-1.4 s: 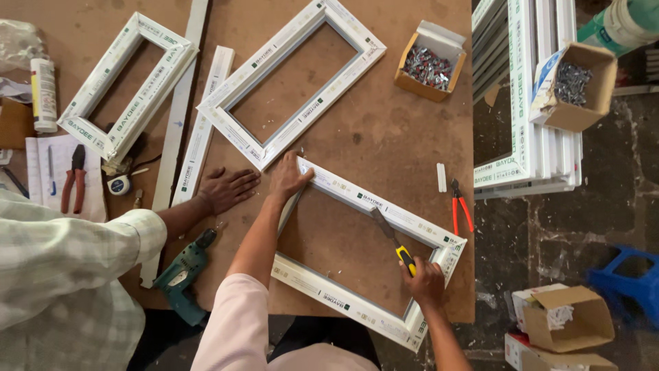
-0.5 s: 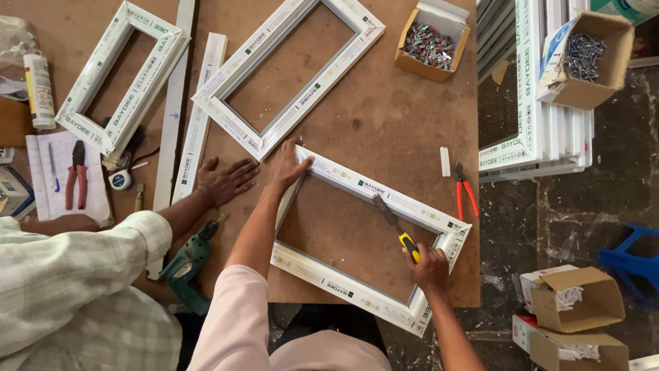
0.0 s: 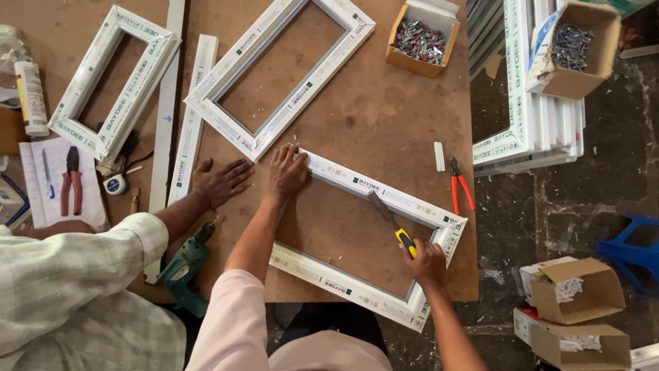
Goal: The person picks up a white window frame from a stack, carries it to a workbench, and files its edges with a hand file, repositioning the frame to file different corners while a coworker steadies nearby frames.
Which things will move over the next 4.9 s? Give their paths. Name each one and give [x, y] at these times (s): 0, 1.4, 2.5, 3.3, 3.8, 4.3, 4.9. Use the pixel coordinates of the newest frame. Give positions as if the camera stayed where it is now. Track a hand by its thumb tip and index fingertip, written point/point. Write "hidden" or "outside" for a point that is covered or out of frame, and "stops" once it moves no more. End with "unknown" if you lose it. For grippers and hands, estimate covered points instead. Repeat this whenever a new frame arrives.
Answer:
left hand: [307, 158]/[310, 147] [311, 159]/[311, 158] [324, 156]/[320, 162] [307, 177]/[284, 143] [327, 195]/[323, 185] [299, 170]/[287, 138] [300, 170]/[281, 138]

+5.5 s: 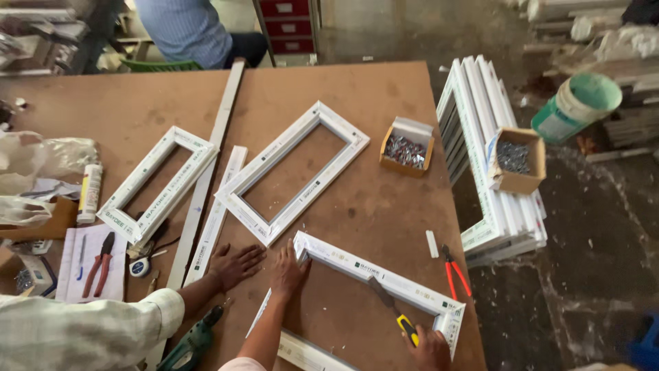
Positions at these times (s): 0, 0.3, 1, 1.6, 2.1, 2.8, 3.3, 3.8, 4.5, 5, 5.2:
white window frame: [353, 325] [357, 330] outside [368, 341] [366, 337] [364, 331] [367, 326] [363, 331] [365, 325] [371, 324] [365, 322]
yellow-handled file (chisel): [396, 311] [400, 310] [378, 350] [437, 342] [435, 352] [430, 354] [388, 310] [362, 276] [362, 276] [345, 269] [350, 271]
left hand: [313, 255]/[291, 231] [307, 251]/[282, 241] outside outside outside outside [309, 364]/outside [339, 250]/[314, 241] [343, 254]/[315, 244] stops
right hand: [399, 328]/[413, 322] [396, 324]/[412, 318] outside/[387, 358] [436, 366]/[442, 370] outside outside [393, 336]/[395, 340] [373, 294]/[373, 278] [374, 295]/[371, 277] [357, 289]/[357, 271] [360, 290]/[361, 273]

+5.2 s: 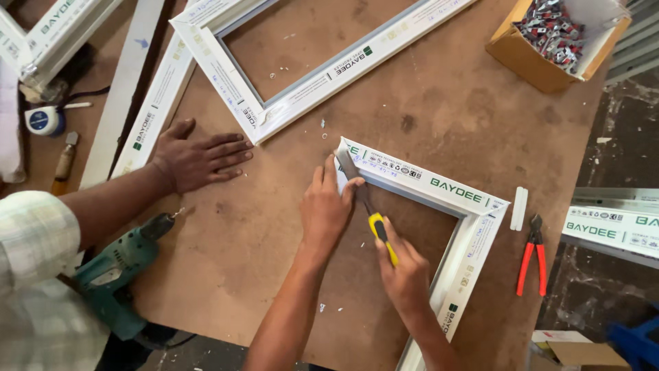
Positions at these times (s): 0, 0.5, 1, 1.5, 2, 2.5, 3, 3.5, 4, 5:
yellow-handled file (chisel): [371, 209] [380, 227] [378, 225] [355, 172] [384, 224] [376, 218] [370, 211] [367, 201] [365, 199] [358, 176]
left hand: [361, 179]/[330, 155] [368, 185]/[329, 155] [367, 183]/[330, 156] [348, 173]/[336, 157] [355, 178]/[334, 157] [372, 188]/[333, 156] [365, 182]/[332, 159] [362, 174]/[333, 157] [360, 173]/[333, 153] [349, 163]/[324, 146]
right hand: [378, 241]/[386, 217] [389, 261]/[398, 237] [386, 260]/[395, 234] [363, 209]/[372, 185] [394, 256]/[403, 231] [384, 252]/[393, 228] [374, 245]/[385, 219] [369, 235]/[382, 211] [370, 234]/[381, 210] [363, 214]/[373, 191]

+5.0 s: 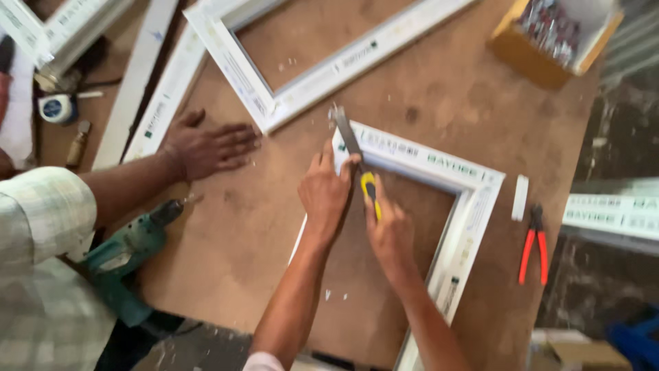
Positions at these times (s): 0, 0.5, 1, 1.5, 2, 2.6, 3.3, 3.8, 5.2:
yellow-handled file (chisel): [362, 167] [395, 187] [433, 196] [427, 196] [425, 195] [409, 201] [378, 201] [374, 191] [459, 196]
left hand: [354, 154]/[329, 138] [348, 150]/[335, 140] [345, 148]/[331, 122] [348, 116]/[343, 112] [328, 112]/[327, 97] [338, 135]/[330, 115] [327, 133]/[323, 146] [328, 136]/[326, 147] [332, 131]/[326, 139]
right hand: [367, 205]/[377, 182] [404, 220]/[409, 200] [432, 233]/[441, 211] [429, 231]/[439, 210] [427, 229]/[438, 208] [418, 232]/[427, 207] [388, 233]/[394, 210] [381, 218]/[388, 195] [442, 230]/[447, 213]

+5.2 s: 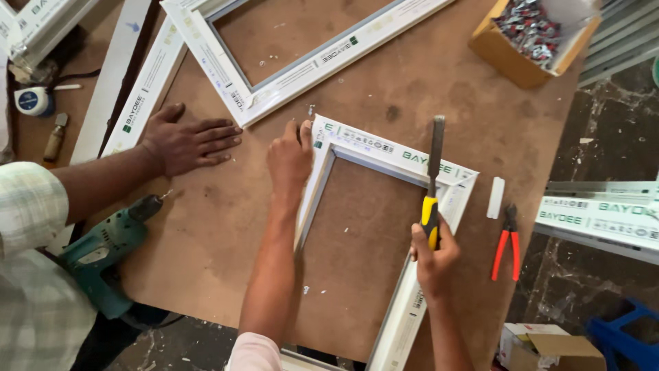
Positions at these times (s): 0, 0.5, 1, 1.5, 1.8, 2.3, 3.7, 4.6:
white window frame: [350, 264] [348, 266] [343, 254] [353, 270] [355, 267] [355, 266] [370, 270] [382, 285]
yellow-handled file (chisel): [431, 191] [413, 184] [404, 174] [450, 272] [480, 349] [472, 333] [475, 323] [482, 320]
left hand: [309, 124]/[304, 132] [304, 94]/[304, 105] [276, 284]/[253, 273] [279, 312]/[251, 300] [282, 317]/[251, 306] [283, 318]/[252, 311] [315, 335]/[290, 339] [333, 345]/[301, 332]
right hand: [414, 224]/[421, 208] [403, 221]/[414, 202] [396, 208]/[408, 189] [443, 308]/[440, 297] outside/[477, 361] [471, 369]/[479, 347] [470, 360]/[473, 340] [478, 358]/[482, 335]

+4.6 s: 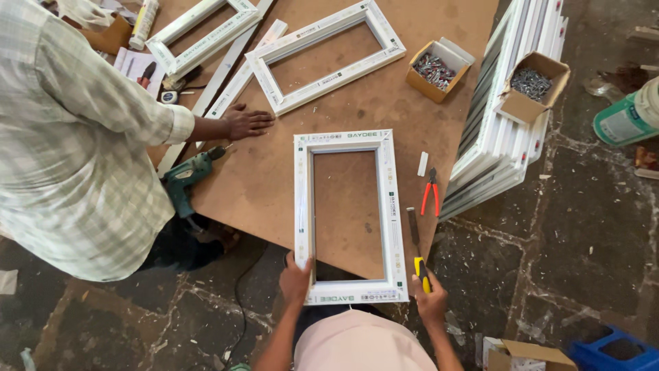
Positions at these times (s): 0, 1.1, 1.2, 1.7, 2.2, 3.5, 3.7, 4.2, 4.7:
white window frame: [348, 216] [336, 225] [336, 224] [340, 225] [338, 220] [337, 220] [340, 231] [343, 229] [338, 229]
yellow-handled file (chisel): [418, 253] [347, 168] [347, 167] [344, 173] [339, 172] [340, 170] [322, 152] [342, 168] [375, 231]
left hand: [313, 251]/[294, 246] [321, 163]/[307, 155] [328, 152]/[311, 145] [334, 159]/[311, 147] [336, 166]/[308, 145] [335, 162]/[314, 147] [325, 162]/[324, 157] [324, 155]/[319, 155] [320, 146]/[319, 146]
right hand: [414, 276]/[420, 266] [352, 186]/[357, 174] [352, 184]/[356, 172] [352, 188]/[357, 178] [347, 187]/[351, 179] [348, 185]/[353, 176] [332, 168]/[336, 161] [354, 183]/[341, 186] [376, 254]/[375, 250]

